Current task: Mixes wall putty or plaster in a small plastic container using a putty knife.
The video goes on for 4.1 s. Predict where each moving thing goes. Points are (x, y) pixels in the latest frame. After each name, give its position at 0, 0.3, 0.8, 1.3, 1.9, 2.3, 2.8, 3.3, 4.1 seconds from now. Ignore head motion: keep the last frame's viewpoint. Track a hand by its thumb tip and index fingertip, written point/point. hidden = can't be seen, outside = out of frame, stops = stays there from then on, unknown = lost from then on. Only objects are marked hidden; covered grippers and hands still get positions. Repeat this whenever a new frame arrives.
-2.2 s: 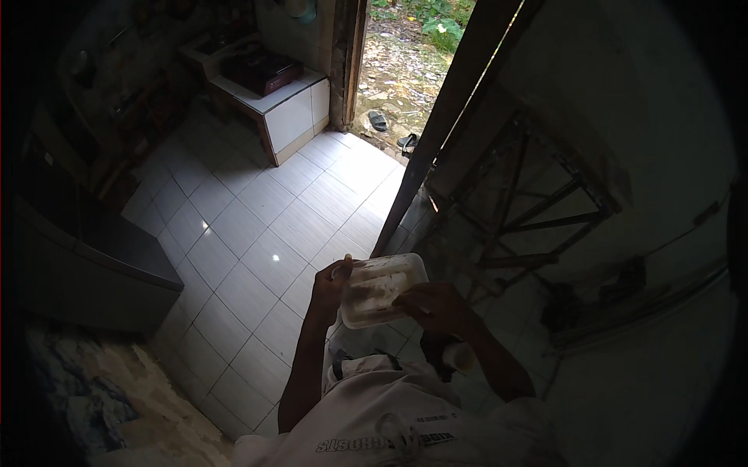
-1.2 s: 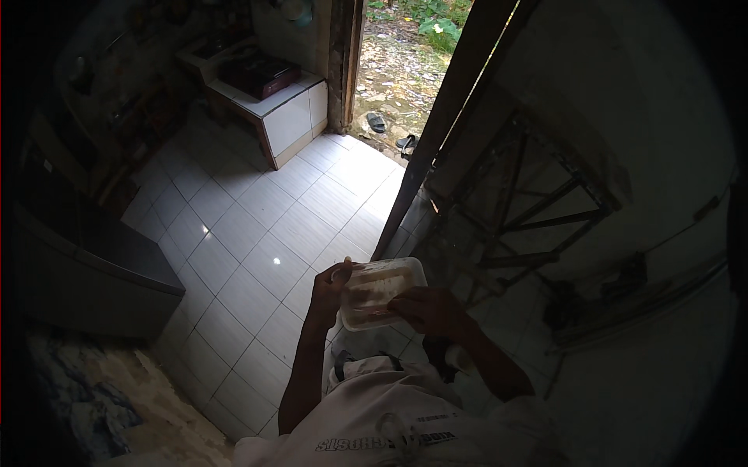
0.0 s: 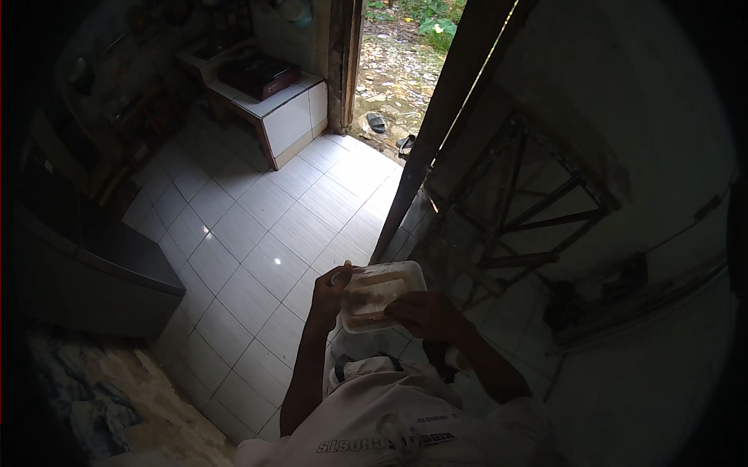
clear rectangular plastic container of putty: (383, 297) (388, 298) (386, 297) (390, 295) (386, 297) (382, 294) (379, 291) (369, 295) (358, 292)
red plastic putty scraper: (374, 315) (384, 288) (373, 311) (381, 307) (376, 279) (372, 297) (372, 301) (363, 295) (356, 300)
left hand: (349, 265)/(360, 271) (357, 262)/(368, 272) (351, 265)/(363, 272) (357, 262)/(369, 272) (356, 261)/(368, 269) (349, 263)/(361, 270) (345, 259)/(358, 267) (336, 261)/(349, 270) (323, 257)/(337, 265)
right hand: (395, 318)/(391, 312) (400, 297)/(397, 289) (398, 321)/(384, 307) (401, 317)/(390, 307) (394, 290)/(389, 281) (392, 307)/(387, 298) (396, 301)/(393, 292) (379, 300)/(374, 288) (368, 301)/(368, 295)

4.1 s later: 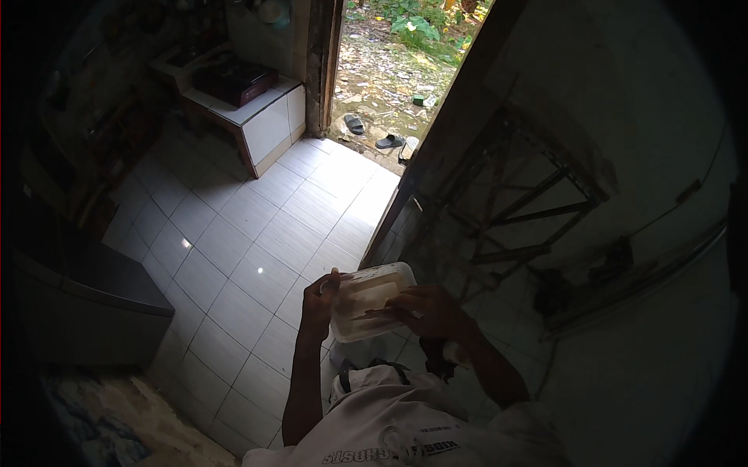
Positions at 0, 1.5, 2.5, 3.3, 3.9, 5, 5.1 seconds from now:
clear rectangular plastic container of putty: (374, 302) (380, 320) (335, 297) (336, 305) (333, 306) (333, 302) (334, 300)
red plastic putty scraper: (380, 313) (363, 286) (318, 290) (321, 304) (319, 305) (319, 299) (320, 296)
left hand: (336, 271)/(349, 278) (346, 293)/(350, 293) (318, 291)/(319, 292) (318, 308)/(319, 310) (317, 310)/(318, 311) (317, 304)/(318, 306) (317, 302)/(319, 303)
right hand: (392, 313)/(391, 306) (368, 292)/(358, 263) (381, 291)/(381, 292) (363, 301)/(365, 296) (370, 309)/(373, 303) (366, 294)/(372, 293) (368, 291)/(374, 291)

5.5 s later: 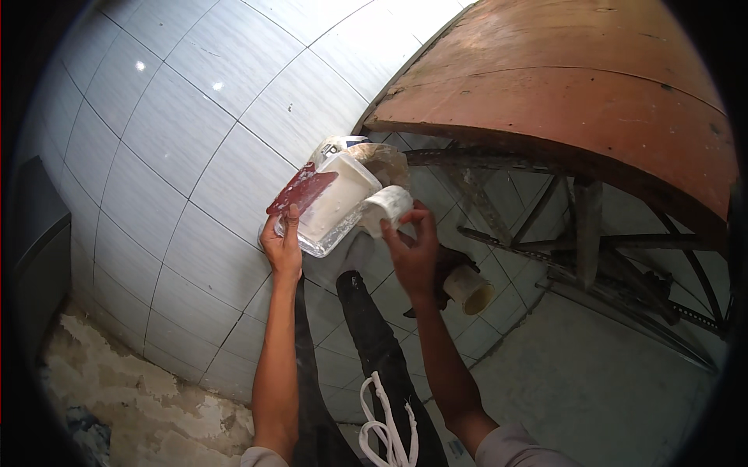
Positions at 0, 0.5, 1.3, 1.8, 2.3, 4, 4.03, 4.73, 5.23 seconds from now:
clear rectangular plastic container of putty: (331, 204) (332, 204) (334, 204) (333, 204) (335, 206) (608, 454) (614, 458) hidden hidden
red plastic putty scraper: (300, 190) (308, 189) (311, 189) (309, 187) (308, 189) (667, 418) (674, 416) hidden hidden
small white plastic scoop cup: (387, 208) (372, 205) (378, 195) (365, 203) (408, 190) hidden hidden hidden hidden
right hand: (383, 225)/(400, 219) (365, 235)/(376, 226) (367, 229)/(373, 222) (366, 230)/(371, 223) (417, 195)/(424, 190) (675, 408)/(706, 361) unknown

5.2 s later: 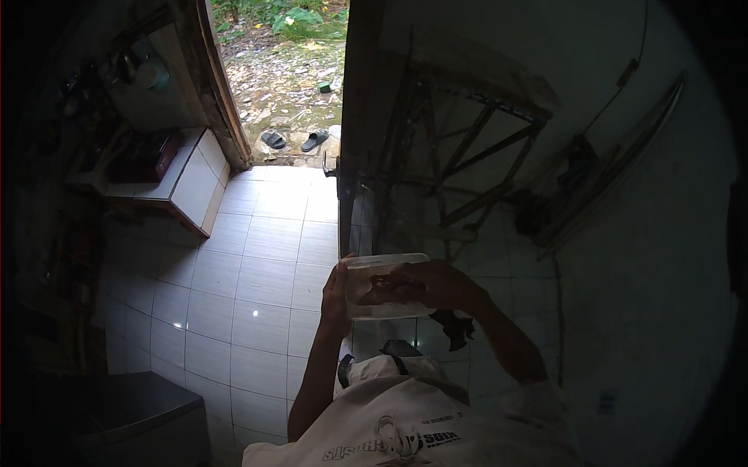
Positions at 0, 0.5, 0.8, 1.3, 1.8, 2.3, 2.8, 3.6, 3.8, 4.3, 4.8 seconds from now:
clear rectangular plastic container of putty: (388, 287) (389, 286) (391, 285) (386, 279) (384, 280) (384, 277) (386, 276) (389, 276) (391, 274) (399, 275) (407, 274)
red plastic putty scraper: (389, 290) (383, 288) (388, 287) (375, 298) (372, 287) (386, 290) (379, 275) (393, 273) (385, 275) (394, 264) (405, 268)
left hand: (340, 263)/(357, 256) (342, 262)/(357, 254) (347, 262)/(359, 255) (339, 257)/(352, 249) (337, 258)/(350, 249) (339, 256)/(351, 248) (340, 254)/(352, 245) (346, 254)/(356, 246) (346, 251)/(357, 245) (356, 248)/(370, 243) (368, 245)/(380, 241)
right hand: (398, 294)/(393, 272) (401, 294)/(389, 283) (405, 292)/(392, 281) (401, 302)/(382, 293) (396, 295)/(379, 288) (407, 290)/(400, 282) (400, 282)/(389, 273) (407, 280)/(400, 270) (405, 283)/(391, 273) (411, 272)/(400, 262) (420, 279)/(412, 267)

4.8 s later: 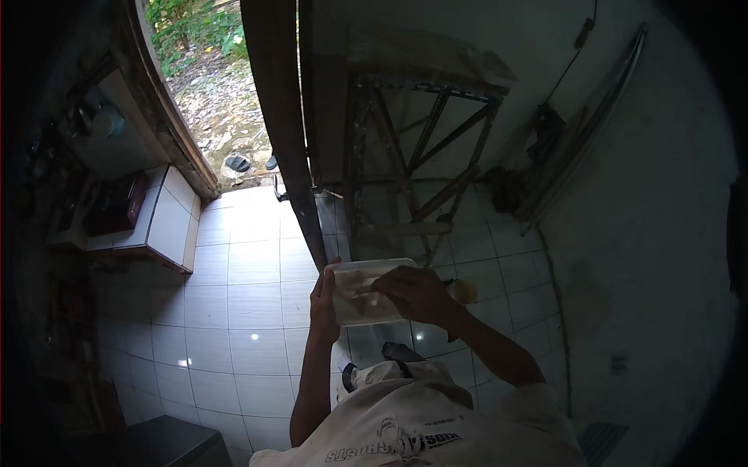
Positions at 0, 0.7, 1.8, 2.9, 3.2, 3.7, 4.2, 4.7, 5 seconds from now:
clear rectangular plastic container of putty: (374, 292) (374, 299) (381, 311) (384, 314) (385, 315) (381, 309) (387, 311) (386, 313) (375, 307)
red plastic putty scraper: (367, 290) (371, 318) (380, 330) (380, 327) (379, 309) (375, 334) (371, 320) (371, 302) (363, 331)
left hand: (326, 270)/(341, 262) (328, 277)/(343, 269) (337, 288)/(351, 280) (340, 290)/(354, 282) (343, 291)/(357, 281) (336, 289)/(349, 281) (344, 289)/(355, 280) (341, 291)/(352, 279) (328, 287)/(340, 276)
right hand: (385, 298)/(373, 289) (390, 319)/(383, 311) (396, 332)/(389, 323) (396, 333)/(390, 325) (398, 320)/(385, 307) (399, 334)/(391, 323) (395, 328)/(382, 316) (392, 317)/(375, 303) (388, 341)/(368, 329)

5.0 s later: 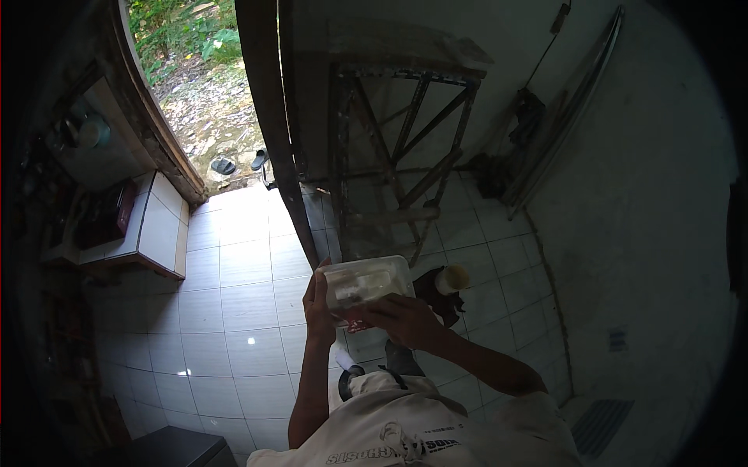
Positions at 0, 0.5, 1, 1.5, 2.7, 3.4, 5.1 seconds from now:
clear rectangular plastic container of putty: (368, 291) (374, 291) (375, 293) (380, 291) stops
red plastic putty scraper: (358, 315) (372, 310) (373, 310) (375, 305) (376, 312) (378, 317) (378, 306)
left hand: (320, 273)/(331, 263) (325, 273)/(336, 262) (327, 275)/(338, 264) (328, 275)/(339, 265) (326, 276)/(340, 274) stops
right hand: (384, 325)/(363, 313) (391, 308)/(385, 302) (392, 309)/(386, 302) (398, 307)/(391, 299) (397, 310)/(390, 302) (400, 316)/(394, 309) (400, 305)/(393, 298)

